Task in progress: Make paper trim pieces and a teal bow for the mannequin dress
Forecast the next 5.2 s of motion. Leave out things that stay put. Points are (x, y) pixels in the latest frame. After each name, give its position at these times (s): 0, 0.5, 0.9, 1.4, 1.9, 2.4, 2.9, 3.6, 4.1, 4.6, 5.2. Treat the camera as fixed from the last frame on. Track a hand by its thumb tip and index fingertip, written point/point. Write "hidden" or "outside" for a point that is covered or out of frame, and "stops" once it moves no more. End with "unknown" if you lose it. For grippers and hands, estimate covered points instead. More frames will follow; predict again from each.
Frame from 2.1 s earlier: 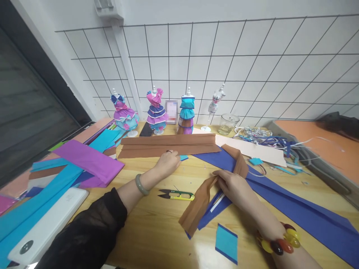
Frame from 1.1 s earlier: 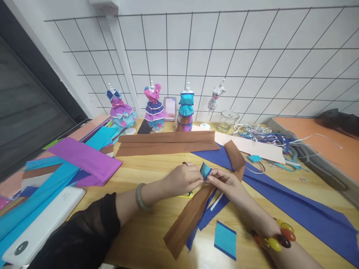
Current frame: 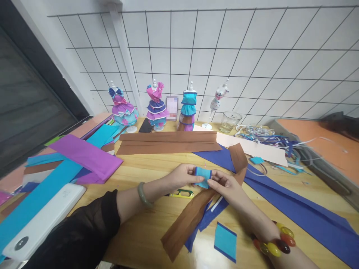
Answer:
teal paper square with navy trim: (203, 177) (202, 177) (202, 179) (198, 172) (192, 165) (191, 164) (190, 169) (184, 171) (184, 169) (184, 174) (186, 173)
long folded brown paper strip: (202, 200) (202, 200) (202, 200) (202, 200) (216, 192) (222, 184) (218, 178) (214, 188) (213, 189) (214, 190) (213, 192)
left hand: (207, 181)/(205, 179) (205, 178)/(202, 177) (206, 180)/(203, 180) (200, 173)/(200, 173) (196, 167)/(195, 163) (197, 168)/(196, 165) (196, 169)/(197, 168) (192, 168)/(194, 173) (189, 161)/(198, 166) (191, 164)/(200, 170) (195, 169)/(201, 170)
right hand: (208, 180)/(207, 180) (208, 178)/(209, 186) (207, 177)/(206, 182) (209, 178)/(207, 175) (191, 231)/(189, 223) (194, 207)/(188, 207) (207, 175)/(206, 179) (206, 178)/(214, 189) (205, 179)/(210, 189) stops

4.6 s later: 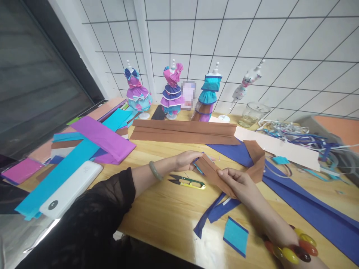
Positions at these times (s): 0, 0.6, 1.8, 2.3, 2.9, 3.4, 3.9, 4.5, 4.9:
teal paper square with navy trim: (197, 164) (199, 164) (209, 162) (210, 161) (216, 162) (207, 166) (212, 162) (215, 165) (212, 166)
long folded brown paper strip: (230, 185) (229, 187) (236, 198) (238, 197) (239, 198) (239, 198) (239, 199) (238, 202) (238, 204)
left hand: (205, 155)/(215, 163) (210, 161)/(215, 163) (216, 165)/(225, 170) (214, 164)/(214, 168) (214, 159)/(216, 168) (216, 172)/(217, 170) (214, 161)/(211, 167) (212, 164)/(209, 170) (213, 165)/(209, 172)
right hand: (217, 172)/(221, 182) (217, 172)/(222, 182) (217, 175)/(212, 176) (219, 172)/(217, 176) (219, 174)/(216, 175) (218, 174)/(217, 178) (218, 175)/(220, 179) (217, 177)/(214, 174) (215, 177)/(222, 184)

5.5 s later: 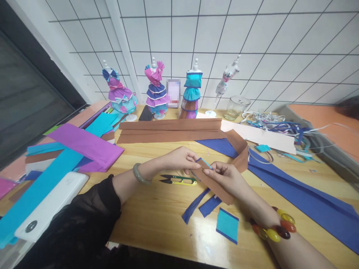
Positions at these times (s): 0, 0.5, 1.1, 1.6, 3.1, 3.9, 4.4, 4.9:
teal paper square with navy trim: (202, 162) (199, 161) (185, 145) (176, 141) (193, 147) (192, 144) (191, 146) (187, 143)
long folded brown paper strip: (227, 197) (227, 194) (217, 167) (216, 153) (221, 147) (222, 148) (228, 145) (224, 143)
yellow and black thread snips: (179, 179) (179, 179) (179, 179) (179, 179) (239, 158) (240, 150) hidden hidden
left hand: (203, 169)/(201, 170) (204, 171)/(206, 170) (193, 150)/(194, 151) (184, 137)/(185, 137) (202, 146)/(204, 144) (200, 145)/(204, 142) (199, 148)/(201, 146) (195, 143)/(197, 140)
right hand: (204, 171)/(213, 177) (204, 171)/(208, 177) (215, 174)/(213, 170) (221, 166)/(216, 161) (224, 156)/(214, 156) (223, 158)/(228, 159) unknown

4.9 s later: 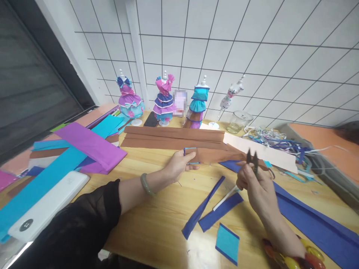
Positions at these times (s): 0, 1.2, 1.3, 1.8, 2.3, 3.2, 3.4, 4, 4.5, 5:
teal paper square with navy trim: (190, 152) (193, 158) stops
long folded brown paper strip: (227, 155) (234, 158) (234, 158) (234, 159) (233, 163) stops
left hand: (198, 154)/(200, 150) (206, 159)/(208, 155) (206, 158)/(208, 154) (207, 160)/(208, 156) (207, 160)/(208, 156) (208, 160)/(209, 157) (208, 160)/(209, 157) (208, 160)/(210, 158) stops

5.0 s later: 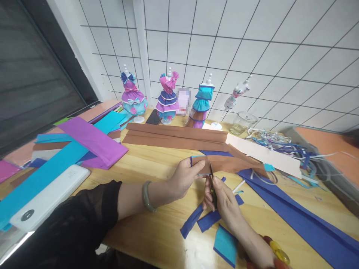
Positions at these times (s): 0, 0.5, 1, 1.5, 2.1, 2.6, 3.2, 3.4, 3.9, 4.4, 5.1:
teal paper square with navy trim: (195, 159) (194, 158) (195, 161) (197, 163) (197, 163) (195, 163) (202, 174) (205, 169) (206, 174) (204, 171) (210, 166)
long folded brown paper strip: (237, 164) (237, 163) (241, 169) (242, 172) (246, 174) (247, 172) (249, 169) stops
yellow and black thread snips: (212, 185) (212, 187) (213, 186) (214, 184) (214, 183) (222, 172) (230, 161) stops
small brown paper piece: hidden hidden hidden hidden (204, 171) (200, 167) (205, 183) (208, 178) (208, 183) (211, 176) (210, 177)
left hand: (209, 161)/(214, 159) (209, 160)/(212, 158) (208, 165)/(212, 165) (209, 168)/(212, 168) (209, 168)/(214, 168) (207, 164)/(209, 167) (214, 183)/(213, 185) (211, 176)/(211, 176) (213, 180)/(209, 181) (209, 170)/(207, 163) (212, 174)/(209, 175)
right hand: (214, 178)/(206, 188) (214, 179)/(206, 188) (216, 177)/(207, 189) (216, 176)/(211, 194) (215, 176)/(211, 197) unknown

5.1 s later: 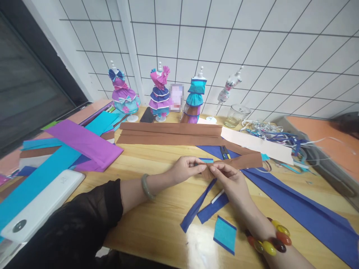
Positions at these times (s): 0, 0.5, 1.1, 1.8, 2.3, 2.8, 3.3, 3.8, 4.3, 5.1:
teal paper square with navy trim: (206, 161) (205, 161) (199, 157) (204, 162) (204, 161) (205, 161) (197, 164) (203, 164) (205, 163) (196, 167)
left hand: (208, 168)/(206, 169) (205, 166)/(203, 169) (199, 160)/(199, 158) (207, 169)/(206, 168) (205, 167)/(205, 165) (202, 164)/(199, 171) (199, 155)/(202, 165) (205, 168)/(205, 164) (206, 168)/(206, 163) (198, 163)/(207, 163)
right hand: (211, 168)/(210, 169) (210, 168)/(209, 170) (211, 166)/(213, 169) (206, 172)/(206, 168) (208, 170)/(209, 169) (212, 170)/(209, 167) (213, 168)/(212, 162) (210, 170)/(210, 161) (210, 170)/(211, 160) (213, 169)/(216, 164)

